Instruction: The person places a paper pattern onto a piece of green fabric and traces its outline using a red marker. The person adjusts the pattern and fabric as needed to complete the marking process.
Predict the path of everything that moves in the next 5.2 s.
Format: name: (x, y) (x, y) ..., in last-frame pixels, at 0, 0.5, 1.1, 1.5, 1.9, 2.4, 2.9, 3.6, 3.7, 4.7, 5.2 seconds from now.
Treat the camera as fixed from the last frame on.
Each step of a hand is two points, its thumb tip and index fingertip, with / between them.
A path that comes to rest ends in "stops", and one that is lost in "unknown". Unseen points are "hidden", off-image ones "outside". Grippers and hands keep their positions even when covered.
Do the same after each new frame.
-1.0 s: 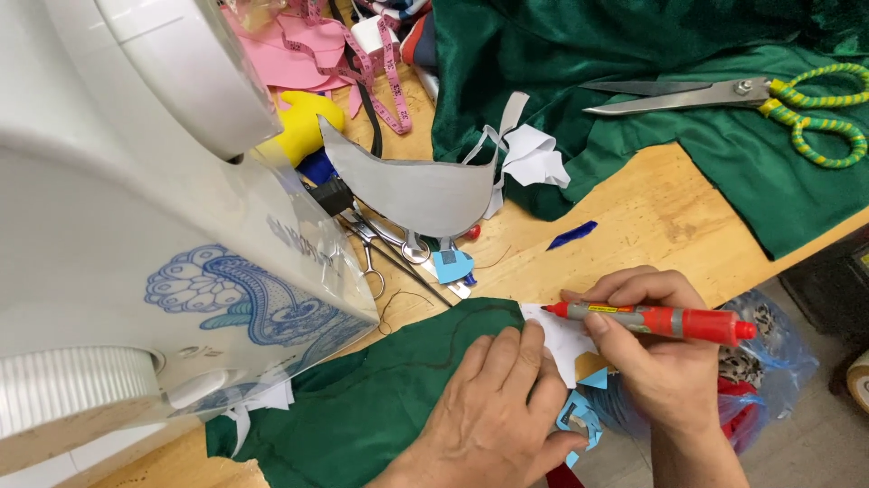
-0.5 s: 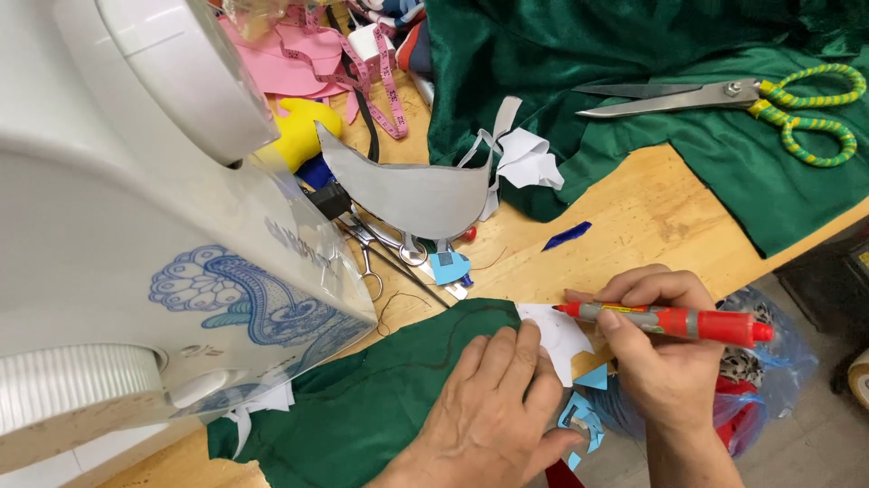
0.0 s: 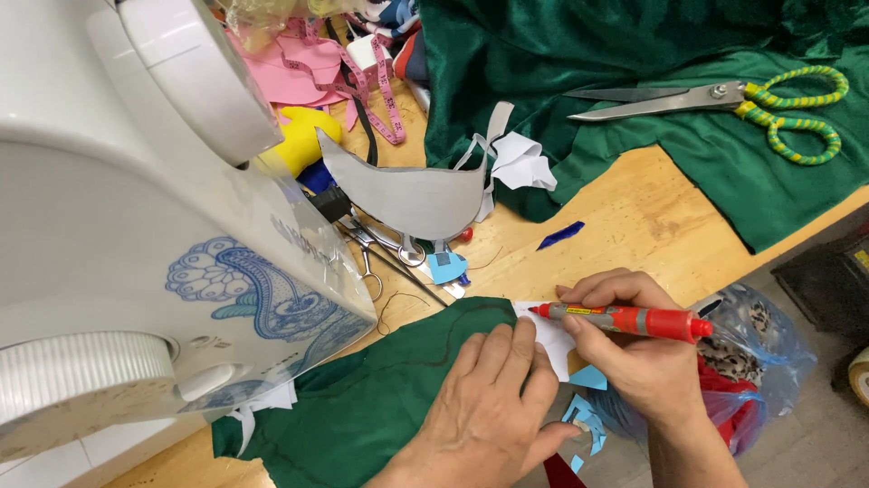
red marker: (625, 320) (642, 309) (634, 294) (613, 315) (698, 384) (778, 457) outside outside outside outside (488, 163)
small red marker cap: (464, 235) (464, 235) (464, 235) (464, 235) (485, 253) (526, 288) (505, 472) outside outside outside (452, 112)
left hand: (577, 432)/(541, 351) (566, 433)/(541, 352) outside/(332, 459) outside (464, 253)/(481, 248) (537, 313)/(536, 284) outside/(510, 450) outside outside outside (470, 468)/(468, 404)
right hand: (571, 318)/(591, 308) (613, 320)/(611, 286) (617, 322)/(609, 295) (561, 355)/(564, 311) (660, 409)/(674, 363) (753, 471)/(760, 418) outside outside outside outside (488, 174)/(451, 165)

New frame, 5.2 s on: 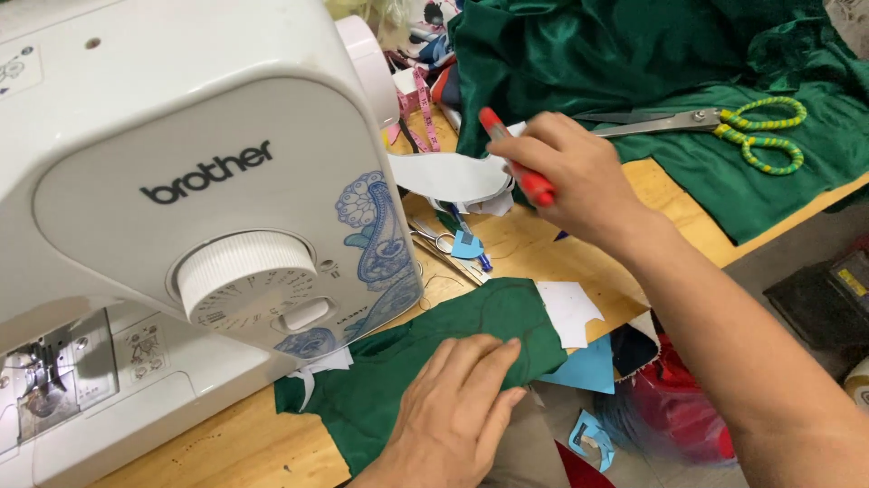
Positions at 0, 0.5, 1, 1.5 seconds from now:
red marker: (517, 160) (450, 161) stops
small red marker cap: (489, 119) (432, 126) stops
left hand: (515, 391)/(511, 340) (451, 410)/(437, 357) (542, 287)/(541, 279) (562, 282)/(564, 265)
right hand: (523, 162)/(496, 152) (565, 170)/(547, 149) (799, 128)/(804, 115) (762, 142)/(744, 101)

